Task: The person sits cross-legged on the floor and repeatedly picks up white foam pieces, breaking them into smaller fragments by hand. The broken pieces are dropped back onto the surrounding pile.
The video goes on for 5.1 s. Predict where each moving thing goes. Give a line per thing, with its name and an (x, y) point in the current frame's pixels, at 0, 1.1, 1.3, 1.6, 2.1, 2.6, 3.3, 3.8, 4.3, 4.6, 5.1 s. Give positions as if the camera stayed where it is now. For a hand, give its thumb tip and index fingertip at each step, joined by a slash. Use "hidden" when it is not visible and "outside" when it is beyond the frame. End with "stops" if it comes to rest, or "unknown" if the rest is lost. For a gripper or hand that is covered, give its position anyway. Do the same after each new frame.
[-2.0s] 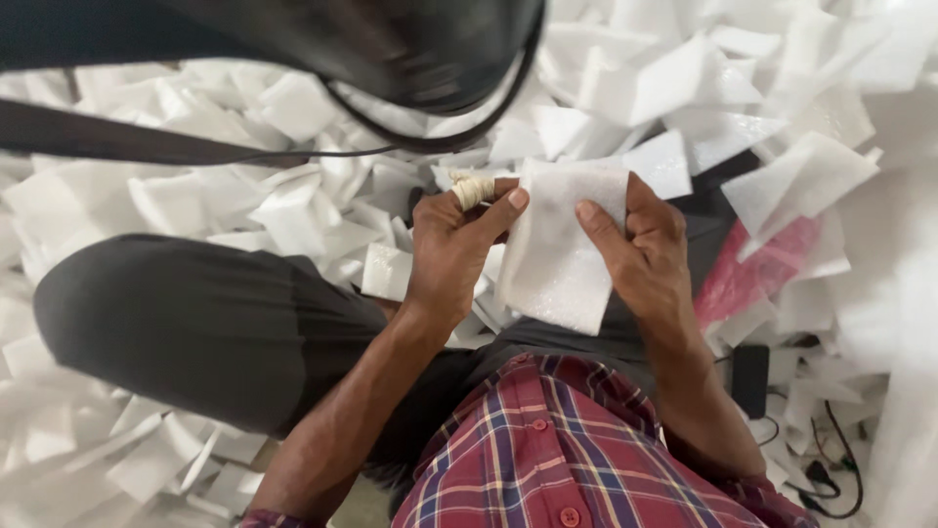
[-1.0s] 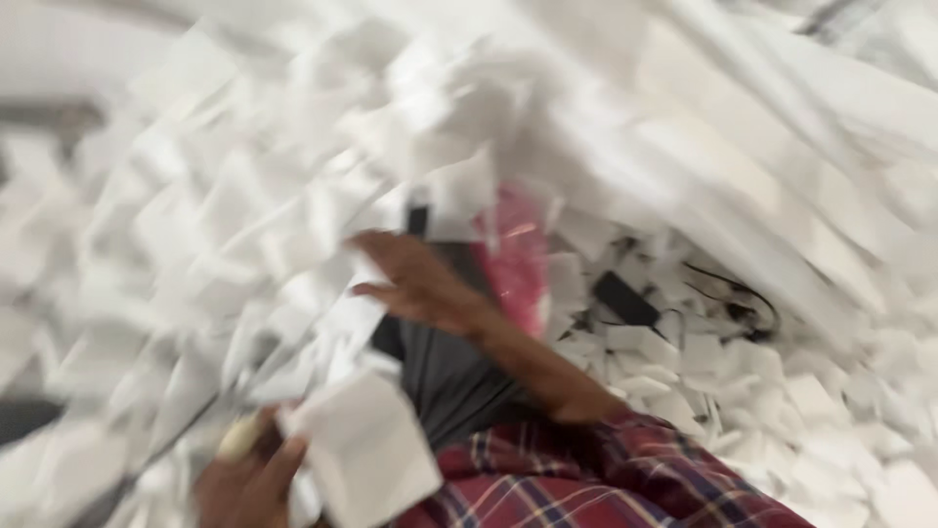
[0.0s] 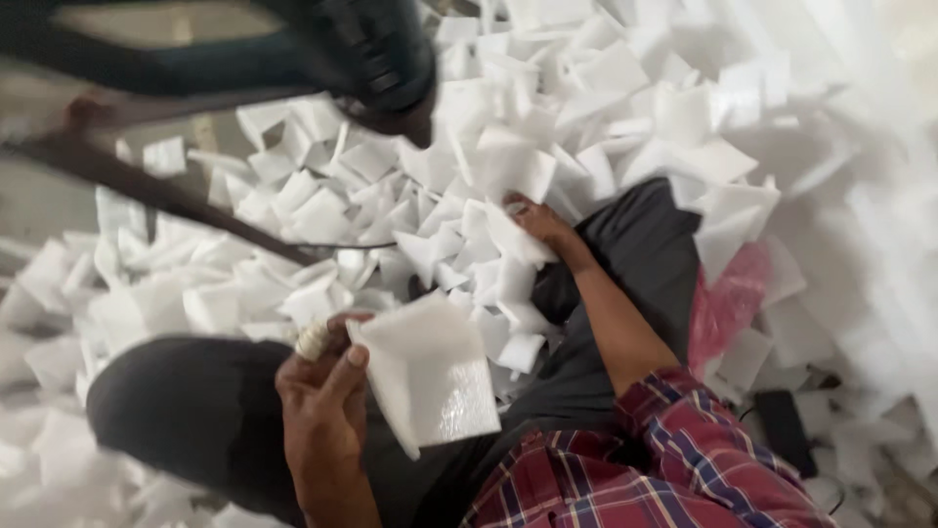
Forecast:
white folded foam piece: (428, 371) (358, 415) (341, 427) (318, 421) (364, 413) (383, 419) (319, 429) (413, 407) (359, 432) (375, 460) (392, 461)
left hand: (365, 348)/(363, 318) (295, 385)/(292, 360) (287, 397)/(287, 372) (268, 400)/(271, 374) (303, 382)/(302, 356) (322, 390)/(318, 368) (307, 461)/(290, 432) (402, 456)/(396, 425) (315, 437)/(300, 412) (316, 432)/(314, 392) (344, 420)/(357, 388)
right hand: (506, 218)/(511, 196) (536, 213)/(556, 189) (528, 193)/(545, 171) (525, 185)/(537, 164) (493, 196)/(490, 178) (489, 237)/(487, 220) (307, 137)/(311, 130) (384, 152)/(402, 115) (496, 223)/(486, 204) (715, 300)/(716, 313) (632, 315)/(639, 313)

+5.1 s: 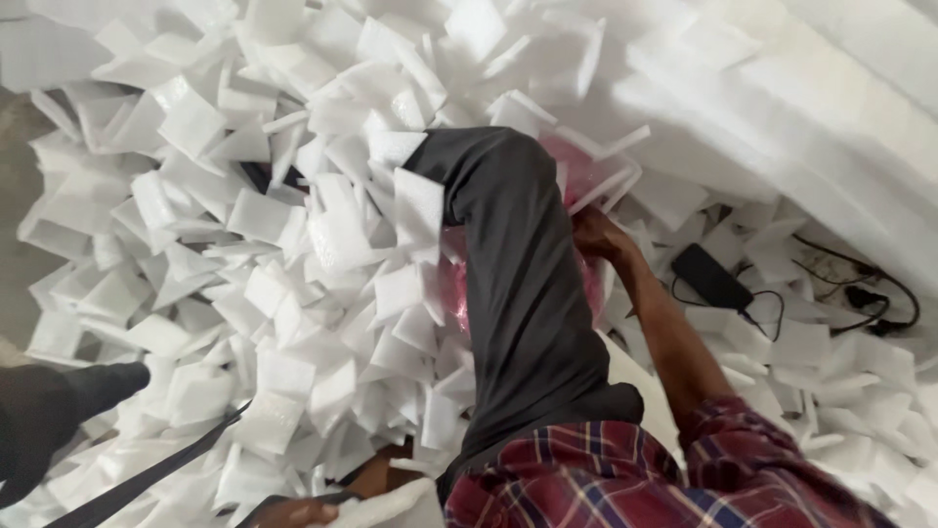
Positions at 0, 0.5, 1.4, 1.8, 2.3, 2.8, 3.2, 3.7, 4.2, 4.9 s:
white folded foam piece: (384, 509) (419, 493) hidden hidden hidden hidden hidden hidden hidden hidden
pink plastic bag: (462, 286) (462, 286) (462, 286) (547, 236) (557, 236) (560, 230) (566, 213) (541, 204) (511, 217) (451, 283)
white foam piece: hidden hidden hidden hidden hidden hidden hidden (594, 233) (578, 195) hidden
left hand: (317, 503)/(317, 467) (361, 516)/(365, 482) (406, 446)/(414, 428) (402, 453)/(404, 437) (465, 329)/(455, 324) (463, 329)/(459, 312) (452, 324)/(447, 319) (456, 323)/(453, 300) (445, 330)/(442, 303) (406, 345)/(422, 326)
right hand: (560, 226)/(570, 218) (552, 237)/(554, 220) (590, 266)/(587, 274) (583, 291)/(583, 296) (580, 260)/(573, 264) (569, 264)/(565, 264) (566, 265)/(567, 263) (567, 252)/(577, 251) (576, 234)/(597, 216) (600, 280)/(592, 264)

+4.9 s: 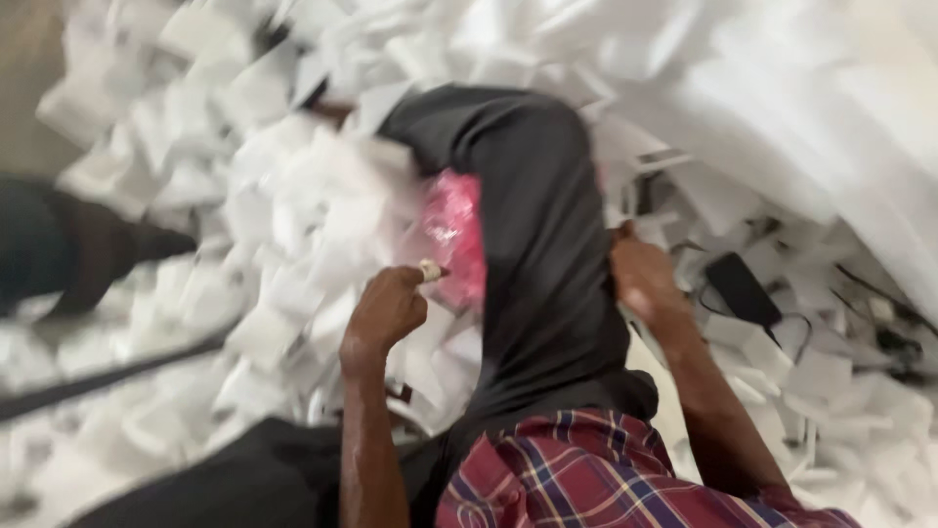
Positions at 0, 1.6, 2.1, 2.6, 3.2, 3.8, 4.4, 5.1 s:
white folded foam piece: hidden (280, 413) (291, 406) (398, 385) (430, 405) (427, 345) (424, 242) (401, 163)
white folded foam piece: hidden hidden outside (446, 117) (400, 175) stops
left hand: (411, 300)/(430, 284) (366, 397)/(370, 393) (378, 401)/(381, 387) (370, 336)/(378, 319) (383, 356)/(395, 343) (374, 312)/(378, 298) (103, 426)/(18, 462) outside

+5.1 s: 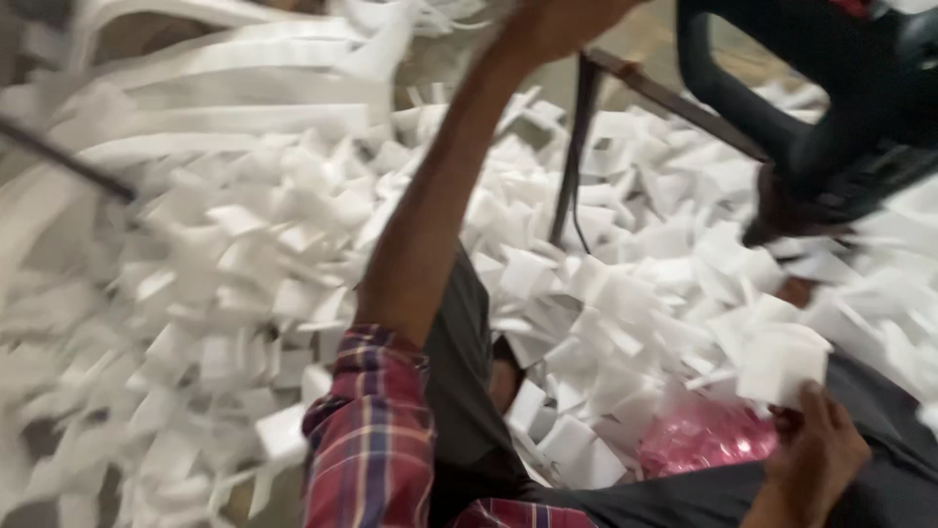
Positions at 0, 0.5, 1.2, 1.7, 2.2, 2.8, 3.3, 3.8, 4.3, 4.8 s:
white folded foam piece: (780, 364) (761, 373) (756, 368) (732, 355) (718, 308) (741, 368) (793, 333) hidden hidden hidden
right hand: (806, 391)/(797, 390) (794, 388)/(786, 393) (803, 382)/(811, 375) (779, 377)/(800, 373) (776, 312)/(798, 302) (779, 386)/(814, 371) (835, 351)/(852, 327) outside (719, 367)/(752, 340) (685, 360)/(707, 334)

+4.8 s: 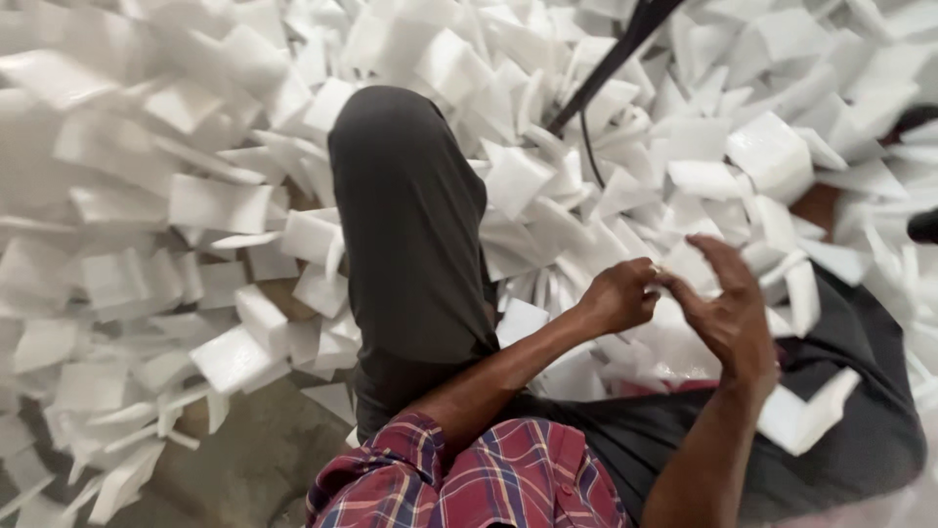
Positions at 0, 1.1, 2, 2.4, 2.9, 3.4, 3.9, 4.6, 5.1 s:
white folded foam piece: hidden (713, 314) (807, 362) (801, 392) (822, 428) (830, 424) (815, 425) (809, 400) (879, 373)
left hand: (651, 297)/(655, 287) (653, 284)/(665, 268) (689, 283)/(697, 263) (745, 360)/(752, 330) (752, 413)/(816, 393) (774, 419)/(770, 397) (763, 413)/(780, 389) (786, 383)/(800, 327) (796, 309)/(853, 289)
right hand: (669, 286)/(697, 256) (782, 307)/(713, 294) (777, 369)/(872, 361) (776, 403)/(865, 390) (823, 433)/(869, 401) (808, 437)/(891, 419) (794, 437)/(873, 414) (779, 403)/(855, 385) (854, 375)/outside

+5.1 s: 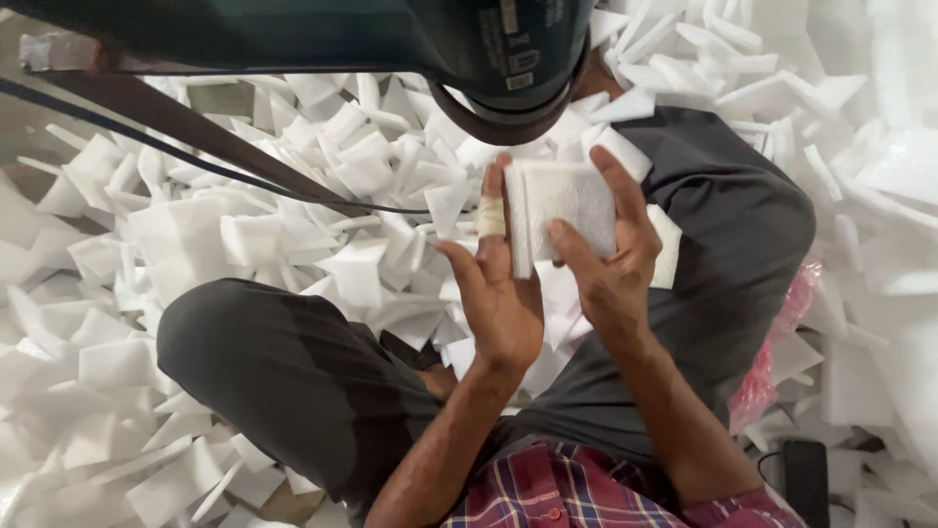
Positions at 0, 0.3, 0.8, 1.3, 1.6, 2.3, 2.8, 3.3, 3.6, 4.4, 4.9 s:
white folded foam piece: (561, 211) (564, 170) (592, 250) (606, 254) (581, 265) (574, 274) (575, 265) (571, 189) (557, 182) (587, 293) (593, 273)
left hand: (434, 245)/(501, 172) (451, 204)/(504, 138) (518, 274)/(538, 205) (570, 306)/(566, 220) (548, 265)/(548, 236) (529, 250)/(538, 231) (523, 231)/(534, 217) (499, 151)/(520, 152) (499, 141)/(518, 156) (549, 256)/(556, 240) (533, 234)/(558, 237)
right hand: (554, 226)/(594, 154) (554, 185)/(594, 101) (577, 262)/(602, 202) (615, 307)/(632, 214) (600, 297)/(599, 244) (577, 265)/(587, 242) (578, 220)/(584, 214) (578, 139)/(576, 136) (560, 134)/(561, 126) (587, 251)/(586, 233) (619, 340)/(629, 287)

